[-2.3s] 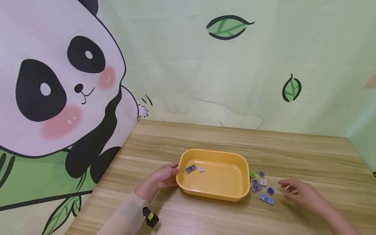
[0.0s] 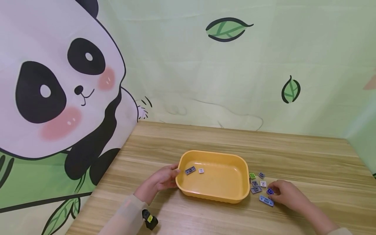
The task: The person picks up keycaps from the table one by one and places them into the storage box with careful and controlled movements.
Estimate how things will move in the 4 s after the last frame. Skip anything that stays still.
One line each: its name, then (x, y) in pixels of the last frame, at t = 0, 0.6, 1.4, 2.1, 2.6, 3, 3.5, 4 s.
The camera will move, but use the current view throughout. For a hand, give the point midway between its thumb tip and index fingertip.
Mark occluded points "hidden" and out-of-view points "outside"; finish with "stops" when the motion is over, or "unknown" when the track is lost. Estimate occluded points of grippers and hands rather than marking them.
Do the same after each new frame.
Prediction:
dark blue square keycap: (270, 192) (270, 191) (276, 177) (271, 166) (265, 160) (257, 156) (243, 156) (232, 157)
right hand: (259, 187) (260, 185) (265, 173) (261, 164) (256, 159) (248, 154) (235, 155) (225, 157)

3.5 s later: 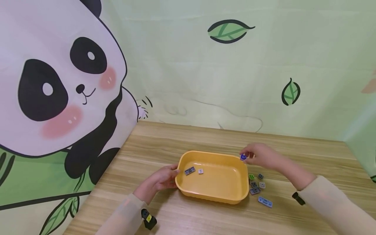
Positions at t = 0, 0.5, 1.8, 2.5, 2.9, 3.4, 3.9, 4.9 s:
dark blue square keycap: (243, 157) (232, 158) (207, 167) (197, 176) (194, 179) (193, 184) (192, 187) (190, 188)
right hand: (235, 155) (225, 157) (203, 165) (194, 173) (193, 176) (192, 180) (190, 182) (188, 183)

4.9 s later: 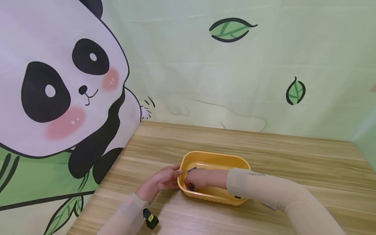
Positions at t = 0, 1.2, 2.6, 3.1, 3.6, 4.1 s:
right hand: (190, 183) (191, 175) (205, 165) (220, 163) (237, 164) (251, 163)

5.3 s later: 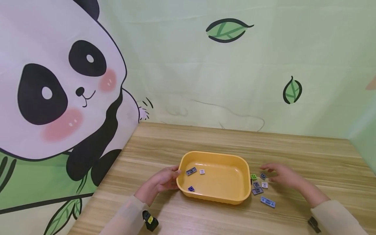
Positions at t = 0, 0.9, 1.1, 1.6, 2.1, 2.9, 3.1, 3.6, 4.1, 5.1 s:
small gray square keycap: (263, 176) (263, 176) (263, 176) (263, 177) (265, 175) (268, 166) (269, 163) (268, 155) (252, 150) (229, 156)
right hand: (257, 170) (254, 173) (254, 173) (254, 173) (256, 172) (259, 164) (260, 162) (259, 153) (244, 149) (223, 155)

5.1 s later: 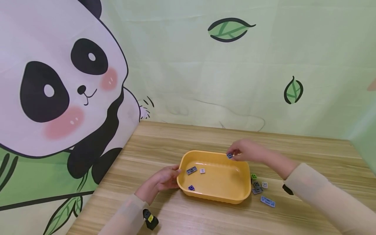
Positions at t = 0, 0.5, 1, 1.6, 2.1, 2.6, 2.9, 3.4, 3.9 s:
small gray square keycap: (230, 155) (219, 159) (208, 161) (199, 166) (195, 172) (195, 177) stops
right hand: (224, 154) (214, 158) (204, 159) (197, 164) (194, 168) (193, 172) stops

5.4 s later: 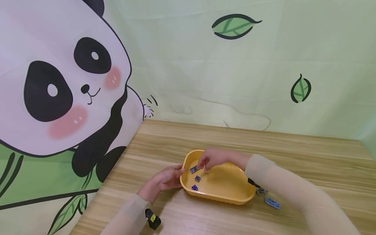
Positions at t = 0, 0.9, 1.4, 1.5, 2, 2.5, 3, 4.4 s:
right hand: (198, 165) (220, 155) (241, 152) (246, 152) (263, 163) (264, 176) (262, 180) (262, 180)

